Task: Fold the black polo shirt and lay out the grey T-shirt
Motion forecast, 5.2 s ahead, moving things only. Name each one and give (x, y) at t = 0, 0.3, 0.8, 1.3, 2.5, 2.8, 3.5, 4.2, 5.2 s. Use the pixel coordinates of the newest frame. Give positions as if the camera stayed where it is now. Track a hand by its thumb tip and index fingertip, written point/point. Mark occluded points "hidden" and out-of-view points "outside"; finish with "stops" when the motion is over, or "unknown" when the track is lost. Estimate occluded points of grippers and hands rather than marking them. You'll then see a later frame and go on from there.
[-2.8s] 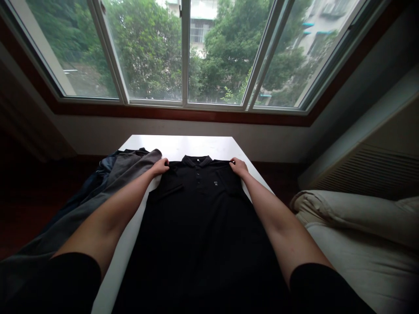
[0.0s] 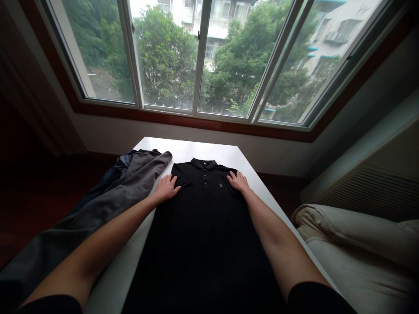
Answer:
left hand: (180, 187)/(177, 177) (172, 194)/(171, 183) (163, 193)/(163, 190) (162, 188)/(164, 187) (165, 194)/(167, 193) (165, 195)/(167, 193) (168, 195)/(166, 192) (175, 201)/(175, 190) (177, 205)/(176, 191)
right hand: (228, 176)/(232, 172) (212, 176)/(213, 173) (186, 180)/(190, 180) (189, 176)/(190, 174) (179, 182)/(174, 181) (173, 179)/(169, 178) (177, 172)/(179, 167) (225, 177)/(230, 174) (241, 189)/(241, 184)

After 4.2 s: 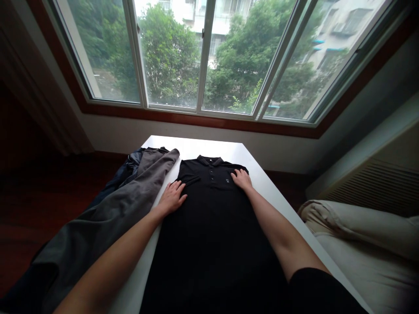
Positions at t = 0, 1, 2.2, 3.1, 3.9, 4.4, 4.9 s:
left hand: (186, 195)/(186, 184) (188, 198)/(187, 186) (211, 248)/(217, 224) (193, 213)/(192, 197) (190, 174)/(192, 169) (198, 175)/(192, 168) (197, 171)/(191, 165)
right hand: (233, 173)/(237, 170) (249, 184)/(249, 179) (231, 214)/(227, 200) (246, 211)/(242, 205) (233, 180)/(233, 174) (233, 179)/(234, 172) (231, 175)/(233, 169)

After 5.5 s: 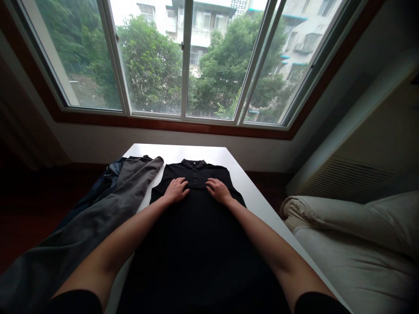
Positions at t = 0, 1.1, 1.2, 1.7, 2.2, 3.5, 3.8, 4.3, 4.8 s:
left hand: (189, 190)/(189, 183) (189, 205)/(188, 193) (189, 205)/(188, 193) (188, 207)/(189, 194) (189, 204)/(189, 194) (185, 198)/(183, 194) (184, 197)/(184, 194) (180, 201)/(180, 194) (180, 201)/(180, 194)
right hand: (207, 187)/(205, 182) (205, 202)/(203, 191) (203, 204)/(201, 193) (205, 204)/(203, 192) (204, 201)/(202, 193) (214, 202)/(213, 193) unknown

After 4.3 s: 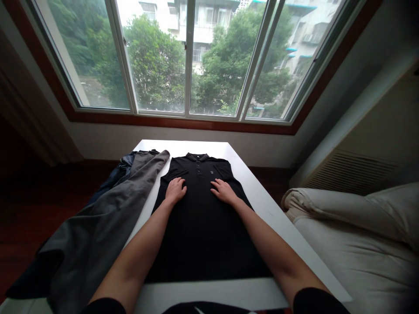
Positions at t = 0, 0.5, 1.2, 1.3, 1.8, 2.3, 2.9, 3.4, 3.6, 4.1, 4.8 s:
left hand: (186, 187)/(186, 181) (186, 186)/(185, 181) (181, 183)/(179, 178) (181, 184)/(179, 178) (181, 185)/(180, 180) (227, 231)/(230, 218) (286, 287)/(287, 271) (273, 266)/(265, 256) (246, 254)/(247, 245) (218, 256)/(226, 248) (206, 231)/(207, 230)
right hand: (211, 189)/(211, 182) (203, 187)/(204, 179) (214, 184)/(215, 178) (214, 184)/(215, 178) (214, 184)/(215, 179) (230, 173)/(228, 175) (250, 178)/(247, 179) (246, 174)/(244, 175) (237, 169)/(237, 168) (226, 164)/(228, 158) (220, 157)/(218, 156)

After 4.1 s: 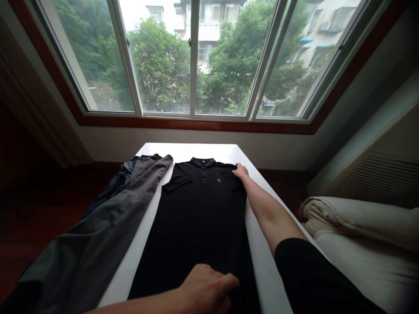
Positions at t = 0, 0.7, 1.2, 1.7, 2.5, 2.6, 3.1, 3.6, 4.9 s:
black polo shirt: (201, 222) (202, 223) (195, 225) (193, 225) (193, 223) stops
left hand: (225, 301)/(236, 289) (210, 261)/(211, 260) (213, 299)/(206, 299) (183, 303)/(179, 304) (183, 299)/(194, 281) (183, 302)/(194, 295) (187, 301)/(194, 303) (186, 302)/(193, 302) (205, 310)/(205, 305)
right hand: (234, 171)/(237, 165) (227, 163)/(226, 162) (216, 156)/(215, 153) (196, 158)/(197, 158) (206, 164)/(208, 161) (209, 164)/(211, 160) (205, 159)/(204, 156) (195, 163)/(196, 163) (215, 160)/(216, 162)

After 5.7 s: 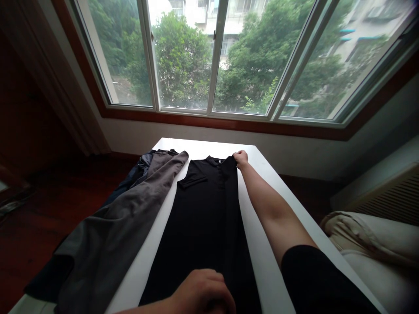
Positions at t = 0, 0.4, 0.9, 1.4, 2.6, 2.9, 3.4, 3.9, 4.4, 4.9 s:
black polo shirt: (205, 222) (204, 222) (200, 220) (206, 220) (206, 220) (206, 220) (206, 220) (205, 219) (203, 219) (214, 221)
left hand: (221, 310)/outside (206, 303)/(217, 310) (197, 302)/(201, 301) outside/(252, 288) outside outside (212, 261)/(221, 239) (165, 249)/(162, 251) (169, 263)/(173, 256) (185, 277)/(199, 269)

